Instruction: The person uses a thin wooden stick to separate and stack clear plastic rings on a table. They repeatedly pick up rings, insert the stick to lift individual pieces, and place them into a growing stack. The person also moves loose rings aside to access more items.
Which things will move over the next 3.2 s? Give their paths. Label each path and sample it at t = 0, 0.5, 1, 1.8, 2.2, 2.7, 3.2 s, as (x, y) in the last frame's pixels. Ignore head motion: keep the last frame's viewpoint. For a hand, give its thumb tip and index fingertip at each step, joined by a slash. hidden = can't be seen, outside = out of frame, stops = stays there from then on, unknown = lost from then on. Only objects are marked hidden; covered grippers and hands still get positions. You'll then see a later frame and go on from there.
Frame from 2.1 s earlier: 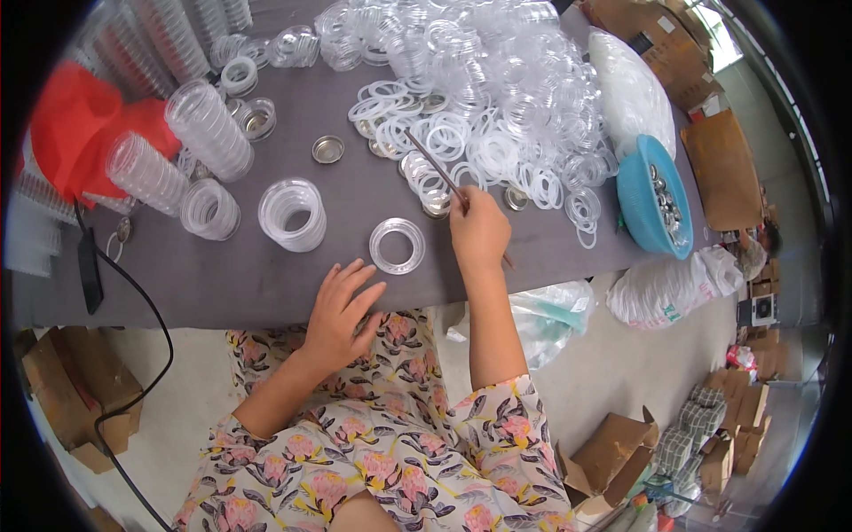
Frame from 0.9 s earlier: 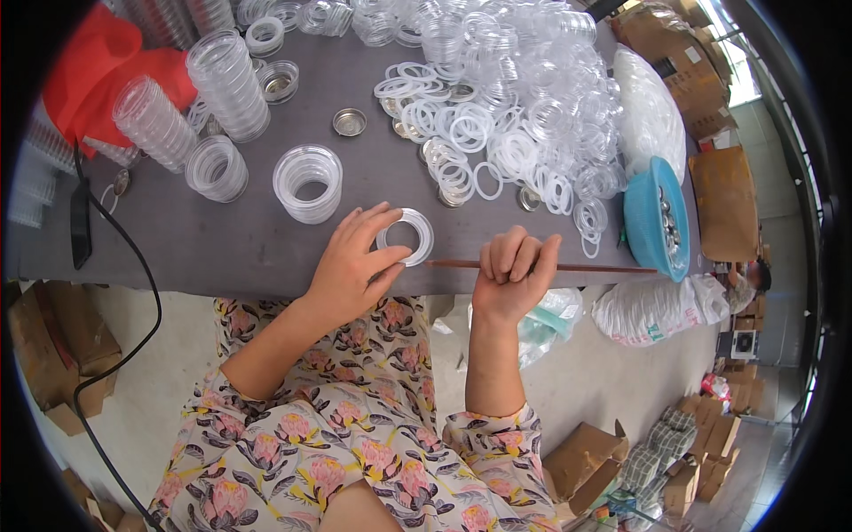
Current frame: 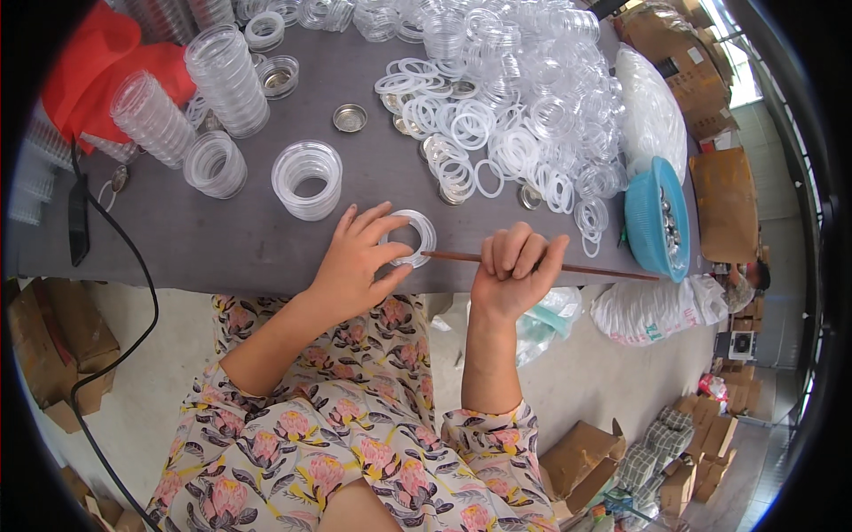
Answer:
thin wooden stick: (543, 265) (520, 240) (516, 239) (498, 196) (501, 202) (468, 185) (497, 213)
left hand: (399, 270)/(405, 254) (411, 279)/(405, 235) (416, 285)/(408, 217) (416, 282)/(401, 210) (417, 281)/(401, 208) (417, 279)/(400, 206) (416, 277)/(396, 202)
right hand: (569, 237)/(523, 278) (537, 205)/(493, 259) (523, 207)/(475, 252) (463, 169)/(455, 236) (466, 174)/(452, 238) (430, 171)/(427, 238) (470, 179)/(443, 231)

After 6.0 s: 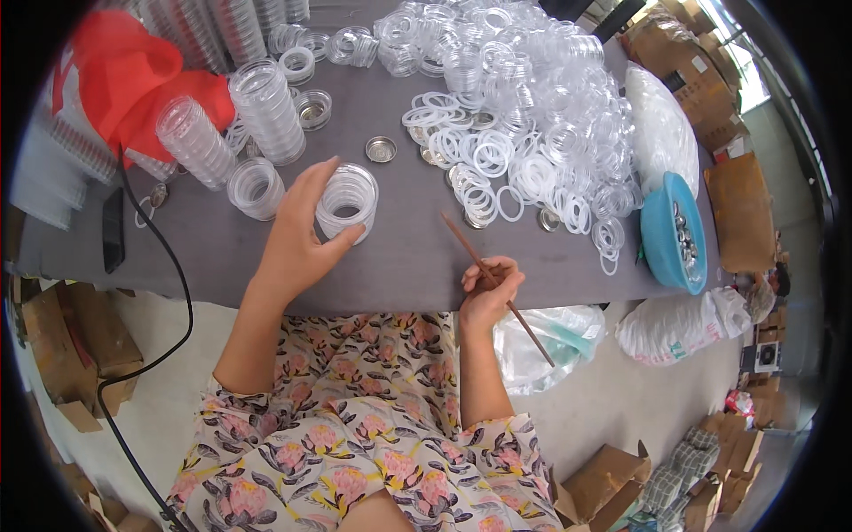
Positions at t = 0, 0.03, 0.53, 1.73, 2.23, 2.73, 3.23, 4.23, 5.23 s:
thin wooden stick: (498, 287) (498, 288) (497, 288) (495, 287) (493, 287) (494, 286) (493, 287) (250, 215) (377, 271)
stack of clear rings with white gaskets: (346, 206) (347, 206) (355, 205) (236, 162) (236, 156) (242, 158) (207, 179) (232, 210) (232, 194)
short stack of clear rings: (256, 189) (256, 189) (256, 189) (256, 189) (256, 189) (260, 199) (231, 212) (245, 250) (281, 220)
left hand: (354, 229)/(332, 160) (356, 230)/(335, 161) (368, 245)/(315, 183) (270, 191)/(191, 157) (266, 187)/(199, 149) (285, 207)/(227, 172) (254, 217)/(205, 190) (287, 257)/(251, 212) (242, 204)/(208, 149)
right hand: (526, 272)/(488, 263) (525, 273)/(488, 263) (522, 270)/(486, 262) (518, 269)/(482, 262) (518, 270)/(482, 263) (516, 267)/(481, 262) (518, 269)/(482, 263) (258, 246)/(232, 214) (353, 235)/(345, 221)

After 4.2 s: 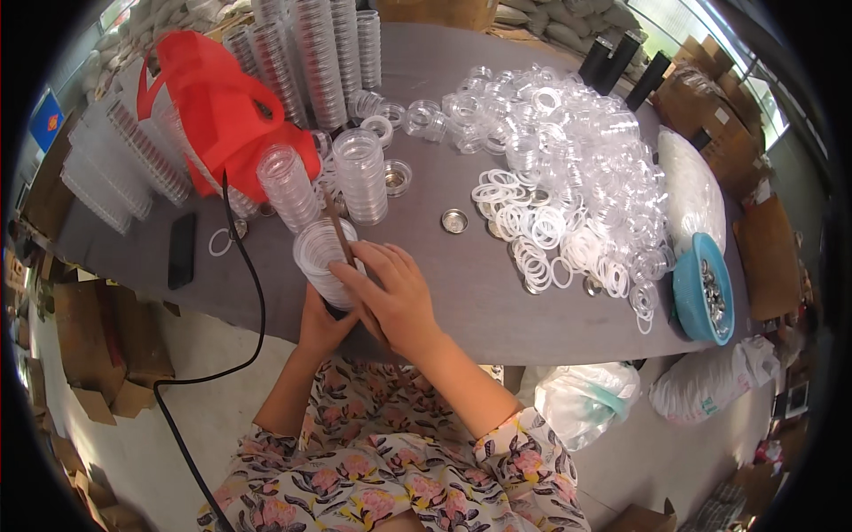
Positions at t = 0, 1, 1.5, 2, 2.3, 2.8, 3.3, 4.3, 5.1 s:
thin wooden stick: (353, 266) (446, 327) (401, 285) (530, 333) (545, 320) (544, 313) (555, 313) (500, 325) (530, 341)
stack of clear rings with white gaskets: (329, 258) (327, 244) (354, 245) (294, 196) stops
short stack of clear rings: (339, 295) (374, 273) (368, 278) (327, 238) stops
clear plastic ring: hidden hidden hidden hidden hidden hidden (449, 163) (444, 267) (458, 271)
clear plastic ring: hidden hidden hidden hidden hidden hidden hidden (498, 293) (528, 311)
left hand: (364, 307)/(334, 262) (337, 255)/(307, 199) (386, 286)/(350, 244) (320, 271)/(282, 249) (499, 228)/(504, 192) (508, 174)/(513, 154) (437, 168)/(429, 152) (435, 284)/(438, 268) (460, 318)/(479, 310)
right hand: (354, 294)/(339, 262) (428, 294)/(419, 281) (379, 285)/(389, 254) (516, 314)/(534, 292) (535, 303)/(561, 286) (532, 301)/(557, 285) (545, 296)/(570, 286) (473, 303)/(512, 278) (510, 323)/(542, 304)

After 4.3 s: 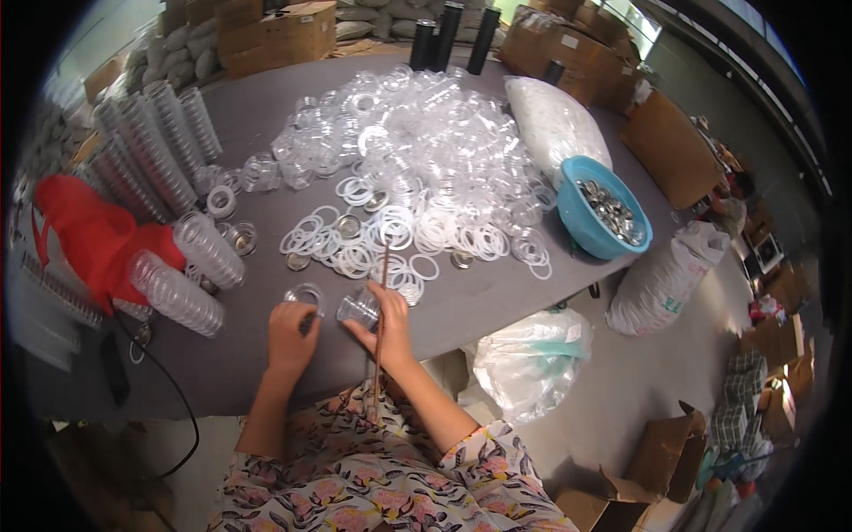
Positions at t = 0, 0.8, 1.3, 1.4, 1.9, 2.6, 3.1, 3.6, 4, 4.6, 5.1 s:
thin wooden stick: (379, 332) (417, 335) (418, 331) (418, 329) (421, 332) (423, 333) (419, 342) stops
clear plastic ring: (365, 305) (403, 309) (399, 302) stops
left hand: (309, 318)/(305, 304) (343, 340)/(356, 327) (310, 257)/(309, 249) (313, 259)/(312, 253) (297, 274)/(295, 265) (300, 317)/(309, 308) (288, 250)/(285, 239) (338, 325)/(345, 317) (335, 329)/(343, 322) (351, 278)/(351, 272) (388, 325)/(391, 318)
right hand: (347, 322)/(371, 286) (391, 327)/(413, 298) (394, 320)/(413, 294) (394, 320)/(412, 296) (397, 319)/(414, 297) (400, 317)/(415, 299) (399, 321)/(413, 302) (397, 318)/(411, 303) (396, 319)/(410, 304) (405, 317)/(412, 301) (415, 318)/(417, 295)

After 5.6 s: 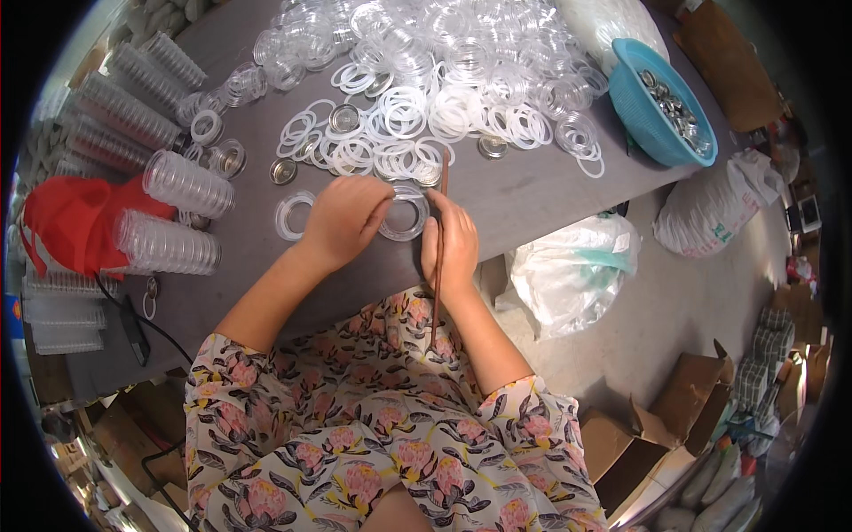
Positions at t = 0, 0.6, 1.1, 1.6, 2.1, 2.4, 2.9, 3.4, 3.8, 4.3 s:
thin wooden stick: (439, 250) (438, 250) (439, 250) (400, 242) (369, 231) (429, 253) (430, 251) (456, 249) (434, 257) (434, 254)
clear plastic ring: (298, 215) (298, 215) (298, 215) (290, 219) (242, 230) stops
clear plastic ring: (345, 230) (345, 230) (345, 230) (334, 232) (277, 239) stops
clear plastic ring: (401, 211) (398, 215) (397, 209) (380, 210) (321, 214) stops
white gasket ring: (298, 215) (298, 215) (298, 215) (290, 219) hidden hidden hidden (242, 230) stops
white gasket ring: (345, 229) (345, 229) (339, 231) (333, 232) (277, 239) stops
white gasket ring: (397, 196) (393, 194) (397, 209) (380, 210) (321, 214) stops
clear ring with white gaskets: (206, 126) (206, 126) (206, 126) (206, 126) (206, 126) (206, 126) (265, 140) (390, 178) (403, 222) (404, 221)
left hand: (385, 204)/(389, 195) (373, 176)/(374, 173) (380, 200)/(380, 187) (331, 263)/(312, 197) (304, 196)/(294, 149) (272, 102)/(237, 86) (225, 119)/(211, 114) (380, 219)/(394, 178) (382, 254)/(397, 227) (411, 251)/(398, 239)
right hand: (431, 221)/(434, 195) (431, 221)/(434, 194) (430, 222)/(433, 193) (369, 254)/(391, 193) (343, 247)/(352, 197) (405, 246)/(420, 209) (409, 256)/(418, 228) (434, 239)/(448, 211) (408, 255)/(429, 204) (402, 256)/(431, 197)

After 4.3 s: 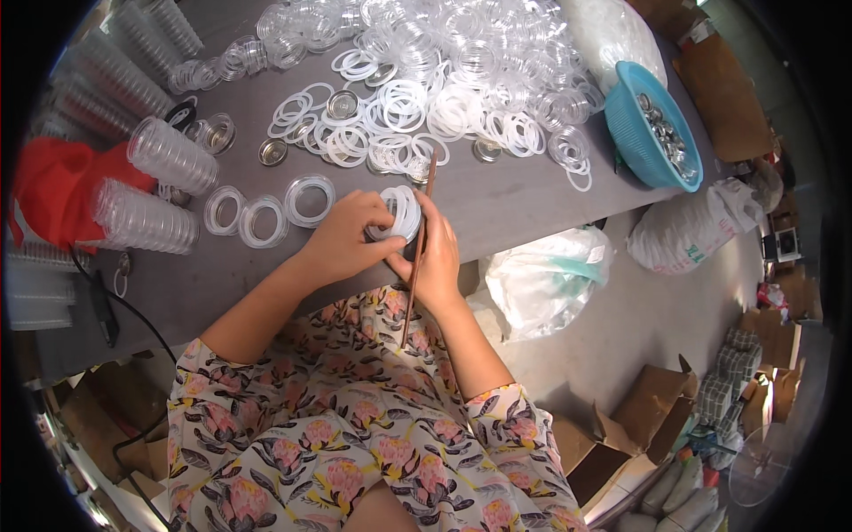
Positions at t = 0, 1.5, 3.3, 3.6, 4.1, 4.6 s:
thin wooden stick: (419, 250) (411, 243) (412, 249) (411, 251) (427, 231) (405, 263)
clear ring with white gaskets: (395, 215) (394, 210) (392, 215) (388, 218) (416, 193) (441, 187)
small bunch of clear rings: (242, 59) (242, 59) (244, 59) (238, 55) (346, 138) (375, 228)
left hand: (399, 246)/(386, 232) (382, 195)/(391, 182) (255, 68)/(241, 64) (260, 59)/(238, 64) (338, 176)/(330, 129) (367, 258)/(381, 233)
right hand: (387, 249)/(423, 193) (380, 238)/(425, 191) (378, 246)/(421, 201) (377, 246)/(418, 202) (405, 221)/(447, 182) (367, 269)/(405, 222)

